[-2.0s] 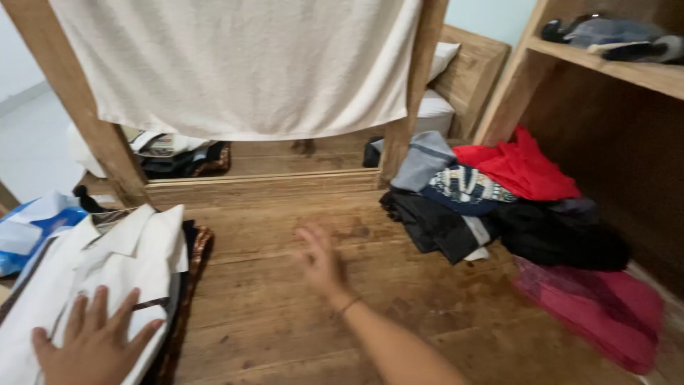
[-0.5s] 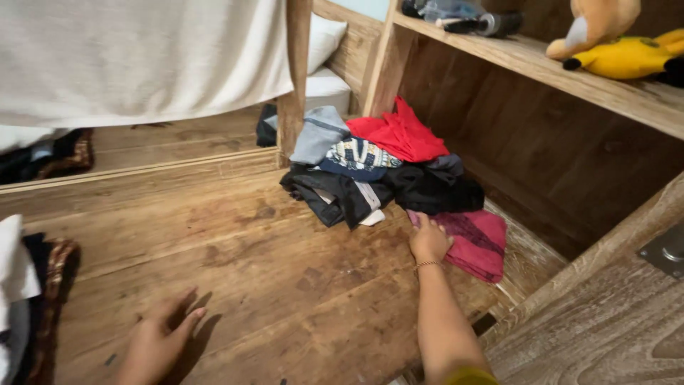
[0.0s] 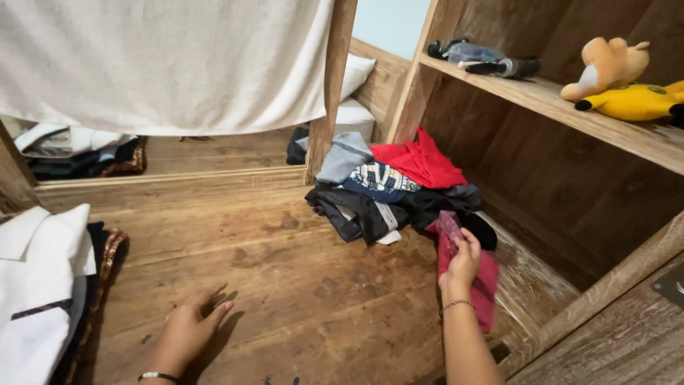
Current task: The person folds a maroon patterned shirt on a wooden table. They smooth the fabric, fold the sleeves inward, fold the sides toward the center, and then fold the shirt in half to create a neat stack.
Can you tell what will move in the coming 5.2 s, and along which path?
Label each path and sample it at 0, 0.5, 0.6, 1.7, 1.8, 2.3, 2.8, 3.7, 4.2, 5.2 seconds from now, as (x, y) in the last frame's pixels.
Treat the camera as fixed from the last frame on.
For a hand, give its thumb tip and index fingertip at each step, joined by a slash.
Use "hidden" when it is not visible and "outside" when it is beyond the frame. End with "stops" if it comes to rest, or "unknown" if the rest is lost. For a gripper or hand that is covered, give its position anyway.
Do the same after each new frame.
maroon patterned shirt: (468, 267) (284, 292) (279, 295) (292, 298) (293, 299) (295, 305) (275, 294) (261, 340) (274, 330) (264, 313)
left hand: (227, 308)/(223, 288) (218, 312)/(213, 286) (217, 309)/(182, 263) (222, 307)/(216, 315) (207, 295)/(206, 297) (205, 304)/(204, 305) (226, 329)/(218, 292) (138, 296)/(170, 264) (220, 319)/(193, 283) (248, 357)/(236, 315)
right hand: (460, 241)/(463, 230) (331, 242)/(321, 217) (339, 234)/(334, 210) (312, 307)/(308, 297) (311, 302)/(312, 298) (303, 294)/(296, 269) (288, 218)/(282, 220) (350, 279)/(356, 249) (313, 257)/(306, 240) (343, 242)/(339, 244)

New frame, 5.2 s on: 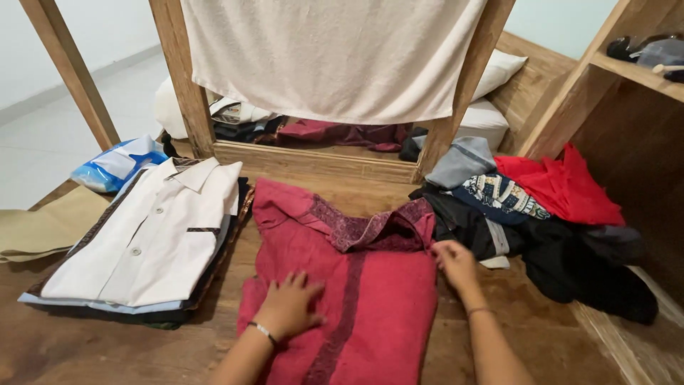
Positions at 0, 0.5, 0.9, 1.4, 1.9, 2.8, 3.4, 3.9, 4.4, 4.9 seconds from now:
maroon patterned shirt: (347, 287) (346, 293) (348, 283) (342, 261) (333, 276) (338, 273) (332, 281) (329, 275) (330, 279) (323, 282)
left hand: (325, 321)/(323, 281) (324, 343)/(322, 344) (357, 262)/(352, 219) (350, 248)/(328, 202) (328, 237)/(328, 224) (322, 222)/(323, 216) (318, 228)/(323, 222) (305, 211)/(319, 212) (343, 230)/(337, 218) (303, 209)/(310, 212)
right hand: (437, 248)/(433, 249) (401, 219)/(399, 220) (398, 220)/(397, 224) (373, 220)/(372, 215) (399, 220)/(393, 184) (350, 213)/(361, 179) (338, 252)/(361, 257) (343, 242)/(342, 235) (333, 224)/(339, 221) (345, 236)/(340, 229)

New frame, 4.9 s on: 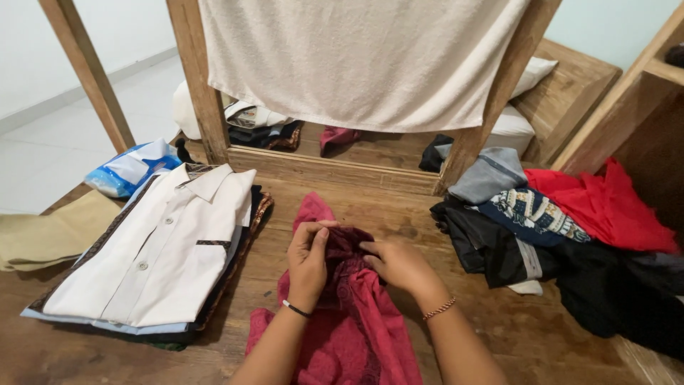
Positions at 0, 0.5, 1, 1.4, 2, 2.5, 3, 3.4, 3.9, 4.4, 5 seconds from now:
maroon patterned shirt: (344, 308) (349, 304) (355, 304) (344, 304) (348, 303) (345, 303) (349, 308) (344, 302) (345, 302) (361, 291) (382, 290)
left hand: (324, 228)/(332, 231) (335, 235)/(339, 239) (358, 256)/(353, 235) (322, 235)/(335, 234) (317, 230)/(326, 237) (319, 231)/(325, 237) (367, 256)/(344, 246) (333, 232)/(326, 242) (338, 243)/(334, 250) (364, 258)/(355, 222) (327, 251)/(327, 246)
right hand: (369, 257)/(362, 248) (374, 252)/(365, 234) (378, 237)/(371, 226) (368, 263)/(361, 239) (356, 249)/(355, 244) (367, 237)/(372, 228) (360, 241)/(350, 225) (366, 243)/(358, 221) (365, 228)/(372, 196) (473, 196)/(472, 190) (571, 219)/(579, 209)

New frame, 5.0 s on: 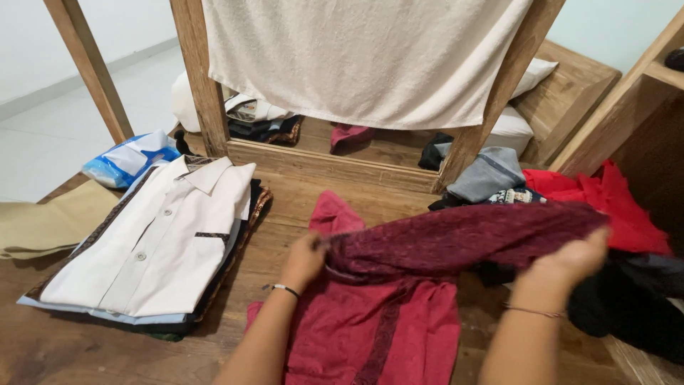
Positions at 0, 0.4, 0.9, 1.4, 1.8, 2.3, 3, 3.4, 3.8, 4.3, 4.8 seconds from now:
maroon patterned shirt: (379, 289) (372, 298) (369, 302) (367, 299) (365, 297) (362, 300) (360, 301) (363, 297) (364, 300) (364, 300) (359, 307)
left hand: (325, 249)/(325, 243) (320, 231)/(321, 228) (363, 282)/(351, 259) (339, 235)/(336, 224) (341, 230)/(327, 227) (343, 240)/(349, 237) (324, 228)/(330, 233) (329, 230)/(334, 232) (372, 264)/(355, 247) (346, 243)/(346, 240) (314, 221)/(318, 224)
right hand: (569, 224)/(577, 215) (551, 215)/(594, 183) (387, 243)/(379, 234) (391, 224)/(387, 228) (380, 249)/(372, 248) (374, 234)/(382, 229) (353, 278)/(351, 270) (376, 239)/(377, 248) (362, 241)/(362, 242) (354, 240)/(354, 240) (359, 250)/(357, 256)

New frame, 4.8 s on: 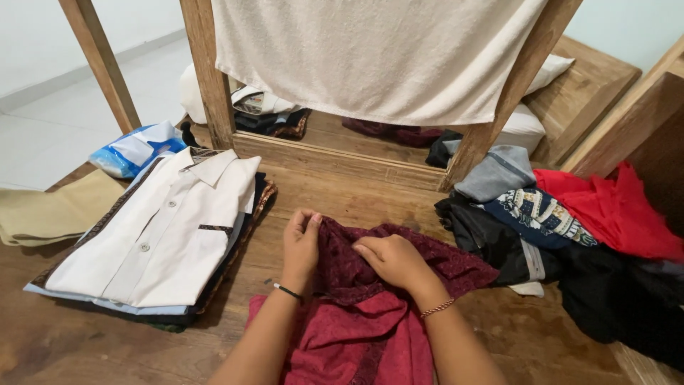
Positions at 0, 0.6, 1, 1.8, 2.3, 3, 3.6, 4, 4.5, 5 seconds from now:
left hand: (318, 215)/(322, 218) (353, 261)/(344, 204) (347, 235)/(349, 229) (345, 240)/(343, 242) (324, 229)/(327, 228) (336, 229)/(341, 229) (339, 230)/(342, 230) (355, 248)/(346, 228) (320, 238)/(329, 223) (371, 265)/(376, 258)
right hand: (362, 246)/(360, 252) (393, 220)/(394, 217) (381, 222)/(389, 213) (360, 276)/(367, 274) (392, 219)/(389, 219) (342, 257)/(357, 229) (361, 248)/(352, 233) (374, 249)/(366, 244) (392, 241)/(391, 215) (374, 267)/(388, 268)

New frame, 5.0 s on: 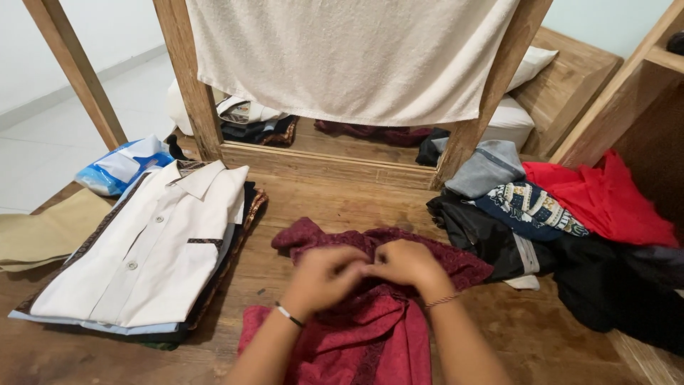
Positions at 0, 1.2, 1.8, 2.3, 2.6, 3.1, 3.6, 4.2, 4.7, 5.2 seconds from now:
maroon patterned shirt: (361, 302) (412, 255) (388, 295) (380, 280) (380, 287) (391, 288) (377, 282) (367, 288) (385, 291) (351, 288)
left hand: (363, 268)/(367, 261) (302, 248)/(294, 250) (355, 248)/(356, 237) (321, 230)/(325, 225) (321, 233)/(322, 236) (367, 253)/(361, 256) (326, 230)/(334, 234) (289, 225)/(302, 229) (370, 288)/(369, 226) (282, 225)/(286, 216)
right hand: (368, 269)/(383, 268) (534, 215)/(535, 223) (394, 285)/(392, 291) (374, 268)/(381, 267) (417, 223)/(421, 225) (425, 219)/(426, 223) (427, 212)/(425, 208) (380, 266)/(377, 265) (426, 226)/(426, 217) (369, 292)/(368, 276)

